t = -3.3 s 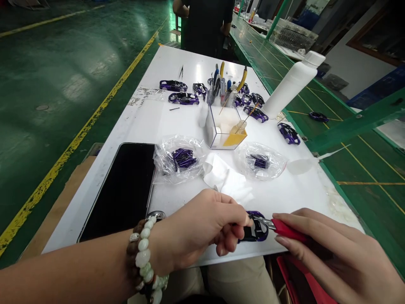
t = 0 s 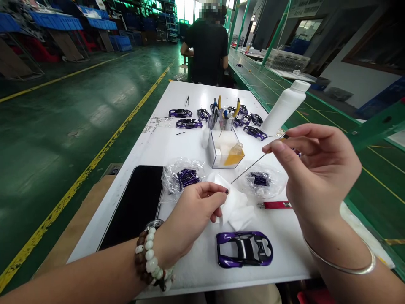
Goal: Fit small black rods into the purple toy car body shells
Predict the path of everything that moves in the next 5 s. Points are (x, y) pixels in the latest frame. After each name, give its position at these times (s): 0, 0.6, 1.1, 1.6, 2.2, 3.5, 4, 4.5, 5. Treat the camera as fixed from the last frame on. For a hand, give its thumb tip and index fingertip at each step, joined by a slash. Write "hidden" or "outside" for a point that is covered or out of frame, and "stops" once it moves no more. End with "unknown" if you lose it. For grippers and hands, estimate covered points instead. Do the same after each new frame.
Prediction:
purple toy car body shell: (244, 249) (244, 249) (244, 249) (244, 249) (249, 244) (251, 244) (250, 242) (253, 242) (253, 245)
small dark plastic rod: (227, 192) (239, 199) (242, 203) (257, 244) (296, 254) (266, 262) (263, 260) (268, 265) (260, 263)
thin glue applicator needle: (258, 160) (245, 132) (240, 130) (240, 130) (240, 130) (240, 130) (240, 130) hidden hidden
left hand: (228, 195)/(229, 195) (242, 200)/(229, 195) (240, 204)/(226, 190) (262, 244)/(254, 221) (249, 222)/(243, 240) (243, 253)/(238, 237) (234, 244)/(240, 242) (247, 263)/(244, 249) (243, 257)/(244, 251)
right hand: (272, 146)/(292, 136) (256, 138)/(253, 132) (264, 196)/(262, 195) (272, 241)/(263, 241) (304, 257)/(307, 257) (276, 261)/(278, 262) (272, 260)/(277, 263) (274, 267)/(281, 273) (267, 263)/(269, 268)

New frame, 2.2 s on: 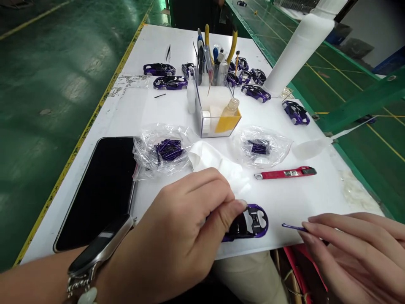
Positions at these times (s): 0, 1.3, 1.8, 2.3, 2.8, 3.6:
purple toy car body shell: (240, 222) (242, 215) stops
small dark plastic rod: (294, 227) (259, 236) (256, 234) (261, 238) (252, 235) (251, 231)
left hand: (240, 200)/(232, 221) (234, 228)/(228, 213) (223, 220)/(231, 217) (237, 238)/(234, 224) (233, 231)/(235, 226) (228, 225)/(232, 227)
right hand: (303, 228)/(308, 231) (270, 235)/(273, 237) (266, 235)/(271, 237) (268, 240)/(276, 247) (260, 235)/(262, 240) (258, 233)/(263, 241)

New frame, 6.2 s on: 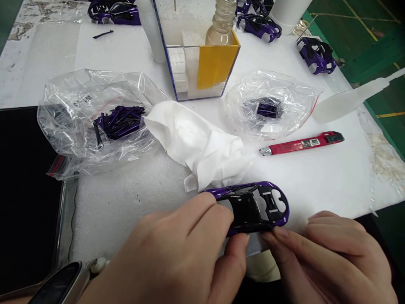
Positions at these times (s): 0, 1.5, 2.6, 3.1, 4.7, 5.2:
purple toy car body shell: (246, 209) (243, 209) (279, 233) (291, 254) hidden hidden
purple toy car body shell: hidden hidden hidden hidden outside (313, 37)
left hand: (231, 226)/(231, 232) (229, 233)/(234, 227) (254, 258)/(252, 271) (285, 282)/(239, 285) unknown
right hand: (273, 225)/(274, 228) (269, 233)/(278, 195) unknown

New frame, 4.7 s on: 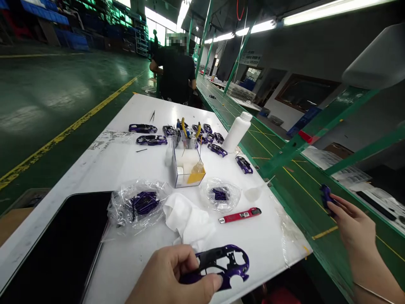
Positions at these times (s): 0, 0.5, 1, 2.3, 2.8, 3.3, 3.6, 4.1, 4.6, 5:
purple toy car body shell: hidden hidden (216, 260) (220, 281) (218, 280) (219, 276) stops
purple toy car body shell: (328, 200) (238, 166) (240, 174) stops
right hand: (326, 199)/(329, 196) (244, 164)/(243, 164) (308, 237)/(307, 208) (233, 302)/(231, 258) (230, 290)/(231, 268) (230, 293)/(231, 262) (230, 296)/(228, 260) (230, 291)/(228, 263) (231, 295)/(228, 265) (230, 291)/(227, 261)

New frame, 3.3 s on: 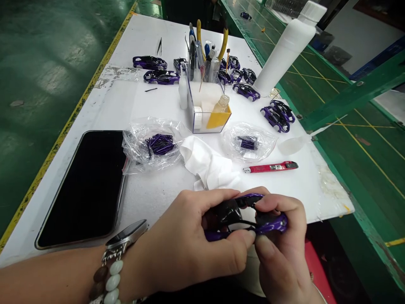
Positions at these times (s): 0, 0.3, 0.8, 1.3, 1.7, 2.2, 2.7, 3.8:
purple toy car body shell: (244, 218) (243, 217) (242, 216) (244, 218) (241, 216) (244, 219) (243, 220) (243, 232)
left hand: (254, 235)/(255, 222) (253, 235)/(252, 229) (251, 233)/(262, 204) (254, 232)/(260, 226) (259, 233)/(257, 222) (263, 220)/(234, 232) (255, 242)/(235, 238) (239, 247)/(235, 223)
right hand: (256, 235)/(262, 209) (254, 237)/(255, 206) (256, 232)/(256, 208) (256, 236)/(255, 210) (255, 232)/(255, 207) (252, 229)/(249, 193) (254, 217)/(251, 205) (325, 283)/(309, 190)

